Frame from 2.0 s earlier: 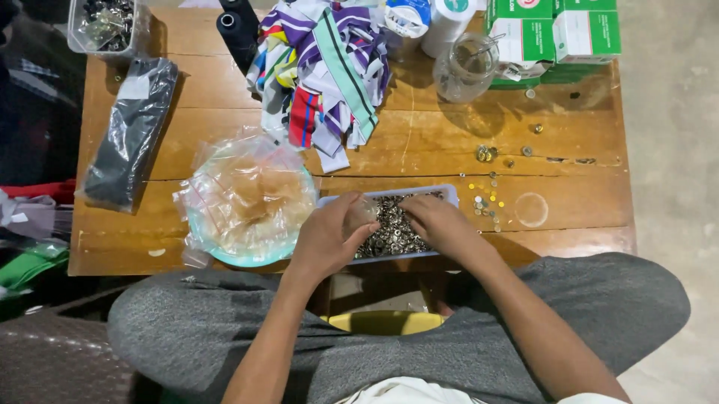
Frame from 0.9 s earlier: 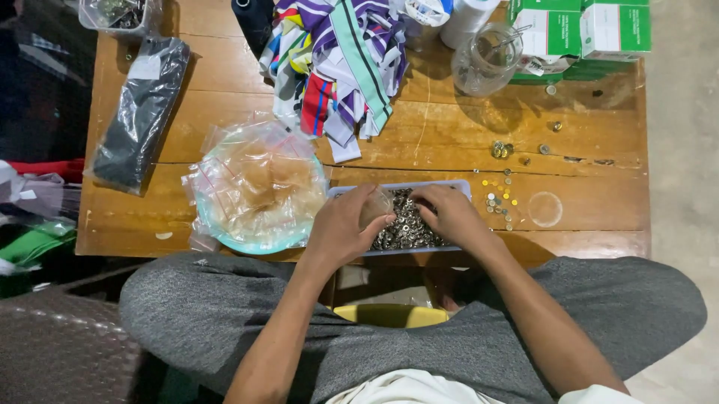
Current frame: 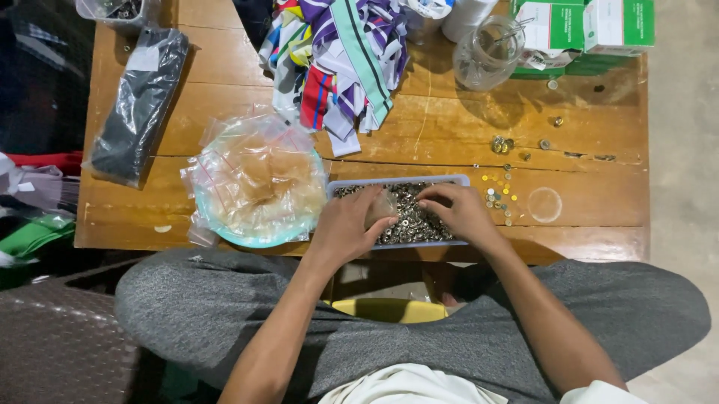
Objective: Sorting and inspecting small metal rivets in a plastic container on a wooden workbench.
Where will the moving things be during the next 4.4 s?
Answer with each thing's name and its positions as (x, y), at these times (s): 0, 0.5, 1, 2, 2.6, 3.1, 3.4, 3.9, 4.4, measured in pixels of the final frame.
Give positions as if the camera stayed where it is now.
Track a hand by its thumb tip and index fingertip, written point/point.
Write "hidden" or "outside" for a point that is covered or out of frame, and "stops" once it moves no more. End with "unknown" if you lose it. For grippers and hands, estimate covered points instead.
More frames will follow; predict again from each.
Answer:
right hand: (420, 206)/(417, 198) (409, 206)/(407, 194) (406, 199)/(408, 192) (421, 194)/(414, 188) (399, 201)/(408, 196) (419, 207)/(425, 203) (421, 208)/(423, 197) (425, 200)/(418, 190) (423, 207)/(426, 198)

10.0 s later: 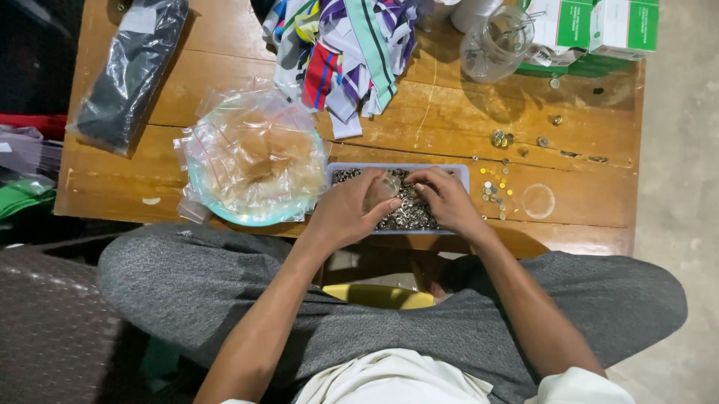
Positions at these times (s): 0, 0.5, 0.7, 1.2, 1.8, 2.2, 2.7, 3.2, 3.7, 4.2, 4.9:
right hand: (416, 187)/(406, 180) (415, 196)/(408, 186) (419, 228)/(411, 216) (417, 210)/(421, 205) (412, 218)/(408, 205) (420, 200)/(413, 187) (415, 189)/(411, 178) (429, 174)/(412, 172) (413, 193)/(402, 182) (426, 202)/(416, 183) (420, 191)/(413, 181)

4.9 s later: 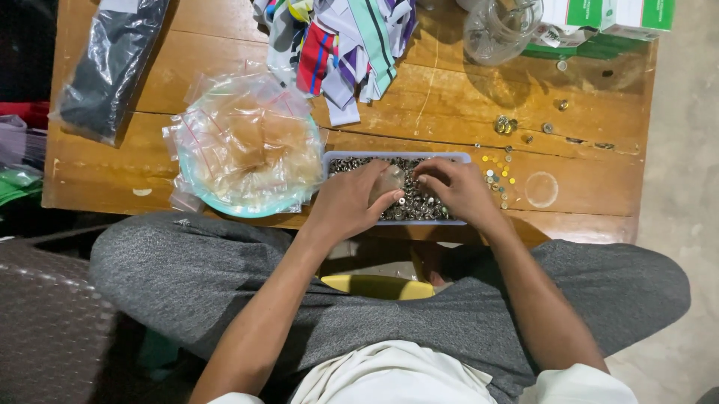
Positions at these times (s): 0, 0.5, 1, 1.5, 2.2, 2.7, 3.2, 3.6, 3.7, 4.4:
small clear plastic bag: (388, 182) (384, 183) (383, 182) (379, 179) (362, 168) (375, 180) (388, 186) (394, 188) (389, 184) (384, 183)
left hand: (401, 193)/(388, 169) (397, 196)/(384, 171) (397, 194)/(384, 170) (391, 189)/(377, 164) (376, 177)/(360, 151) (388, 193)/(375, 165) (398, 201)/(388, 173) (403, 198)/(392, 175) (400, 194)/(391, 172) (396, 194)/(384, 172)
right hand: (420, 180)/(413, 169) (418, 187)/(416, 174) (417, 183)/(417, 169) (391, 219)/(388, 216) (396, 213)/(397, 206) (412, 179)/(404, 176) (421, 177)/(416, 167) (425, 174)/(415, 168) (424, 174)/(415, 167) (414, 190)/(411, 183)

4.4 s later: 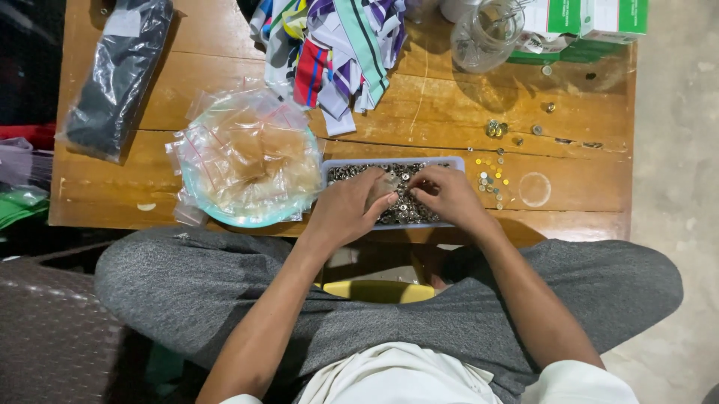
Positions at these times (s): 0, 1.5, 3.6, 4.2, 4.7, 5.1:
left hand: (394, 197)/(382, 177) (393, 200)/(381, 179) (404, 207)/(396, 180) stops
right hand: (412, 194)/(409, 187) (409, 191)/(410, 183) outside (452, 186)/(444, 177) (439, 195)/(441, 191) (427, 189)/(426, 183)

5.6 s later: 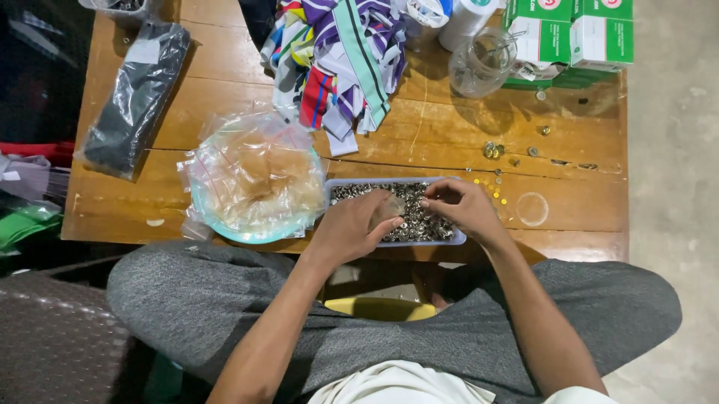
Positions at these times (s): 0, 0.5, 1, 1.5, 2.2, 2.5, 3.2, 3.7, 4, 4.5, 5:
small clear plastic bag: (388, 210) (388, 209) (387, 208) (384, 209) (394, 214) (393, 213) (381, 188) (377, 186) (378, 182) (368, 186) (366, 192)
left hand: (399, 223)/(390, 199) (398, 221)/(389, 196) (398, 221)/(389, 197) (396, 223)/(385, 197) (403, 229)/(395, 205) (405, 224)/(393, 202) (390, 214)/(374, 165) (383, 209)/(377, 179) (389, 207)/(378, 174) (388, 200)/(373, 176) (386, 201)/(366, 185)
right hand: (423, 211)/(425, 197) (425, 205)/(424, 195) (426, 216)/(423, 206) (412, 213)/(407, 205) (418, 211)/(417, 201) (415, 208)/(407, 196) (410, 210)/(405, 201) (421, 205)/(416, 198) (422, 199)/(420, 193) (412, 206)/(411, 195) (401, 206)/(397, 198)

